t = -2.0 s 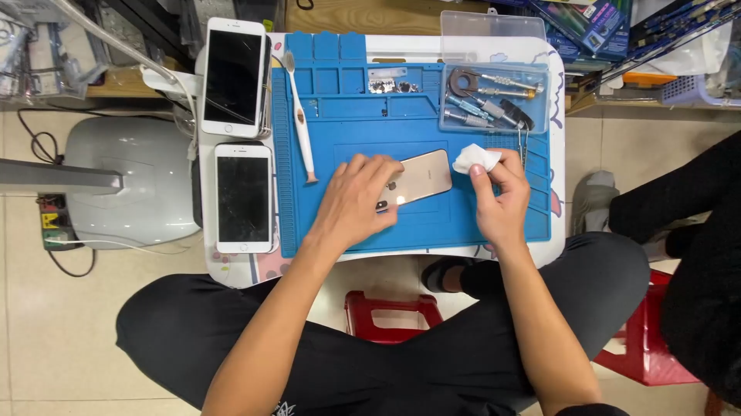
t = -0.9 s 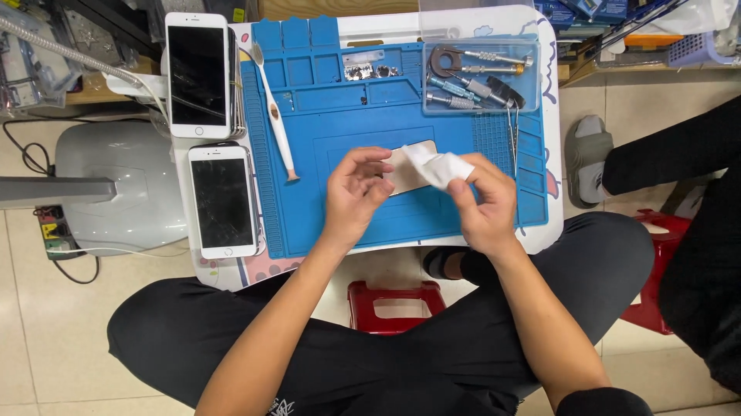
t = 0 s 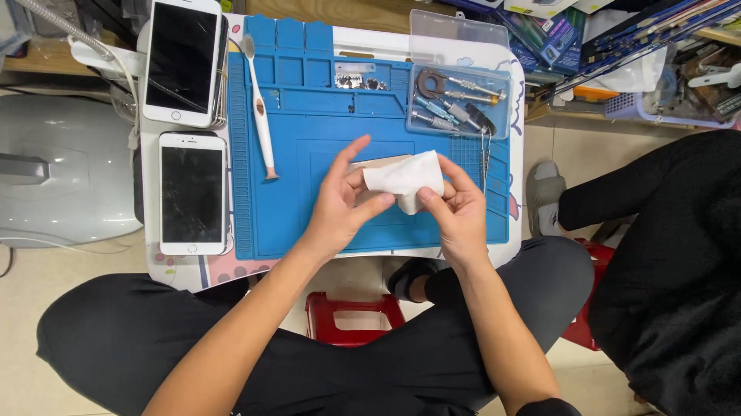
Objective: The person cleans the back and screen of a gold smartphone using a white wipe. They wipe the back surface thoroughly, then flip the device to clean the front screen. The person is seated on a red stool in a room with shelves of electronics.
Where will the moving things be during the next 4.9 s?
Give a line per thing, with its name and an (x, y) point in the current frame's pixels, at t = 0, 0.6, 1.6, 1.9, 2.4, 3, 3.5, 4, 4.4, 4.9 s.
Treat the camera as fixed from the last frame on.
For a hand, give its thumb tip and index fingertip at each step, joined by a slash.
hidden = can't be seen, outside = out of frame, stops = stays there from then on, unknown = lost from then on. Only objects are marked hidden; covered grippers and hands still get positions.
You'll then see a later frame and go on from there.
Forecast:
white wipe: (405, 179) (387, 188) (392, 194) (392, 196) (388, 190) (382, 189) (380, 190) (385, 184) (384, 183) (395, 201)
left hand: (397, 197)/(371, 134) (384, 203)/(393, 181) (373, 188)/(377, 185) (375, 184)/(378, 177) (376, 180)/(373, 176) (369, 180)/(366, 168) (371, 178)/(371, 159) (391, 196)/(402, 188) (394, 199)/(404, 191) (389, 193)/(374, 165)
right hand: (421, 191)/(433, 159) (406, 193)/(414, 176) (416, 191)/(419, 192) (421, 185)/(407, 186) (405, 194)/(410, 178) (402, 188)/(399, 179) (390, 191)/(389, 183) (408, 189)/(390, 178) (426, 186)/(390, 176) (407, 195)/(395, 185)

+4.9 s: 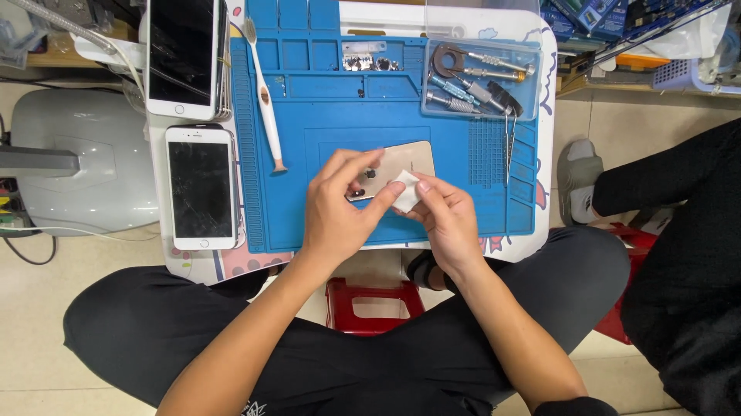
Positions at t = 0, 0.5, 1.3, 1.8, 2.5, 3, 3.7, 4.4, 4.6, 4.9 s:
white wipe: (406, 192) (401, 194) (388, 193) (378, 163) (402, 149) (382, 155) (359, 165) (346, 163) (346, 171) (352, 170)
left hand: (399, 185)/(383, 155) (371, 183)/(375, 177) (348, 209)/(347, 148) (345, 206)/(347, 155) (343, 206)/(339, 145) (346, 205)/(330, 139) (348, 206)/(334, 162) stops
right hand: (420, 185)/(408, 173) (400, 192)/(398, 183) (374, 215)/(378, 190) (357, 201)/(369, 155) (364, 188)/(390, 141) (357, 204)/(368, 151) (334, 221)/(349, 162) (316, 214)/(330, 163) (322, 220)/(332, 172) (331, 215)/(340, 168)

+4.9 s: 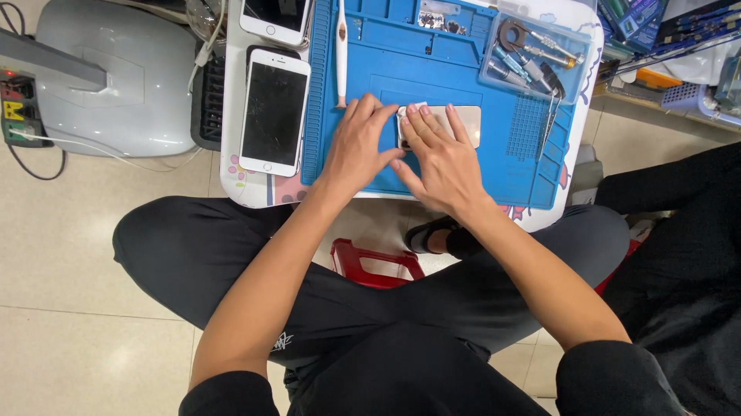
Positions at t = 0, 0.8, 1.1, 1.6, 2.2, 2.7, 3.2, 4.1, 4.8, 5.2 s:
white wipe: (413, 119) (435, 148) (470, 148) (476, 130) (477, 119) (467, 134) (430, 136) (482, 108) (471, 110) (470, 111)
left hand: (397, 155)/(396, 109) (392, 167)/(396, 126) (278, 235)/(265, 214) unknown
right hand: (388, 158)/(399, 117) (415, 176)/(428, 137) (445, 175)/(459, 138) (433, 159)/(466, 122) (433, 157)/(463, 114) (429, 170)/(453, 128) (401, 183)/(422, 133) (438, 144)/(467, 104) (435, 153)/(458, 113) (435, 150)/(458, 113)

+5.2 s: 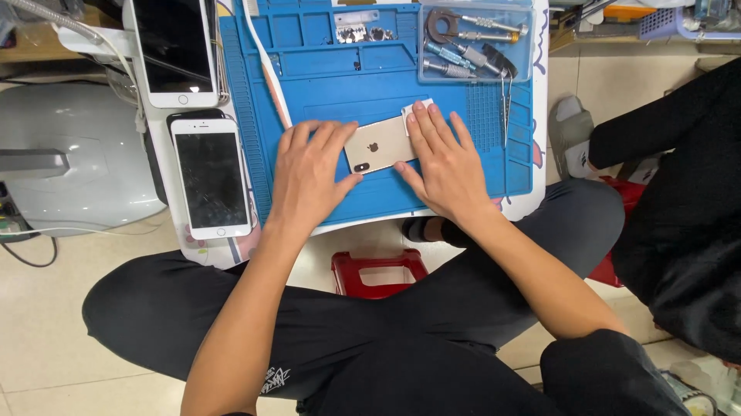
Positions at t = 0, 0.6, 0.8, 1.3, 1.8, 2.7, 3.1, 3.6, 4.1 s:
white wipe: (418, 116) (429, 132) (399, 146) (417, 113) (413, 164) (400, 158) (413, 144) (373, 160) (370, 161)
right hand: (392, 165)/(407, 120) (401, 177)/(415, 132) (376, 196)/(388, 143) (384, 170)/(404, 115) (383, 222)/(402, 165) (374, 206)/(391, 154) (382, 193)/(399, 144) (360, 207)/(362, 156) (366, 212)/(355, 167)

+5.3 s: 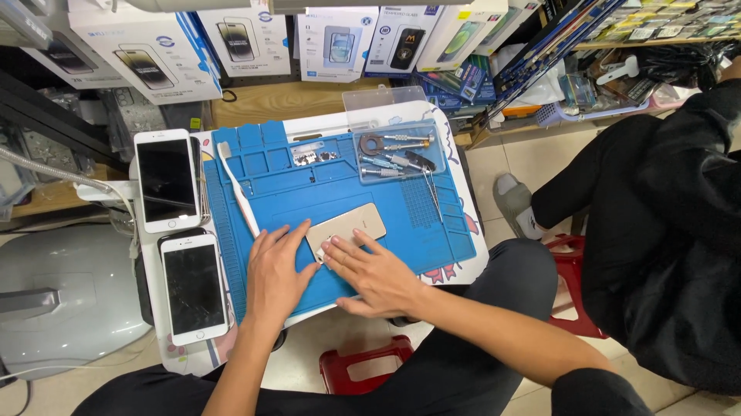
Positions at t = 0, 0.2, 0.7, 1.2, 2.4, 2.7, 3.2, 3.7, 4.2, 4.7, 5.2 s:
white wipe: (331, 251) (330, 251) (329, 248) (322, 248) (324, 246) (319, 249) (311, 242) (309, 231) (308, 248) (313, 243) (330, 232)
left hand: (313, 266)/(307, 222) (314, 266)/(307, 223) (313, 266)/(307, 223) (309, 270)/(295, 208) (304, 271)/(296, 233) stops
right hand: (336, 299)/(323, 258) (338, 294)/(323, 255) (333, 292)/(319, 252) (327, 298)/(314, 254) (334, 280)/(319, 256) (329, 280)/(314, 258) (317, 274)/(302, 251) (311, 265)/(299, 238) (315, 281)/(303, 255) (311, 282)/(302, 246) (323, 269)/(325, 232)

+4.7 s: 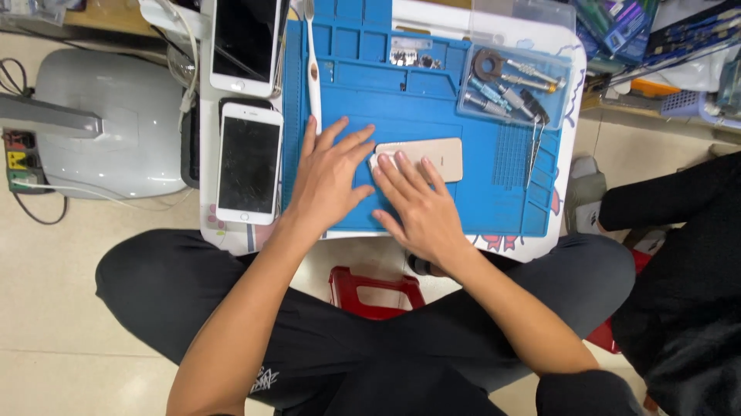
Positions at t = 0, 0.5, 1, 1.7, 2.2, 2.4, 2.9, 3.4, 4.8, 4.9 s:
white wipe: (387, 165) (407, 160) (388, 170) (414, 171) (391, 176) (386, 180) stops
right hand: (370, 207)/(372, 165) (386, 197)/(400, 157) (372, 209)/(382, 169) (391, 209)/(405, 171) (379, 218)/(382, 181) (381, 219)/(378, 184) (385, 224)/(375, 187) (381, 217)/(371, 186) (386, 184)/(389, 183) (386, 183)/(389, 183)

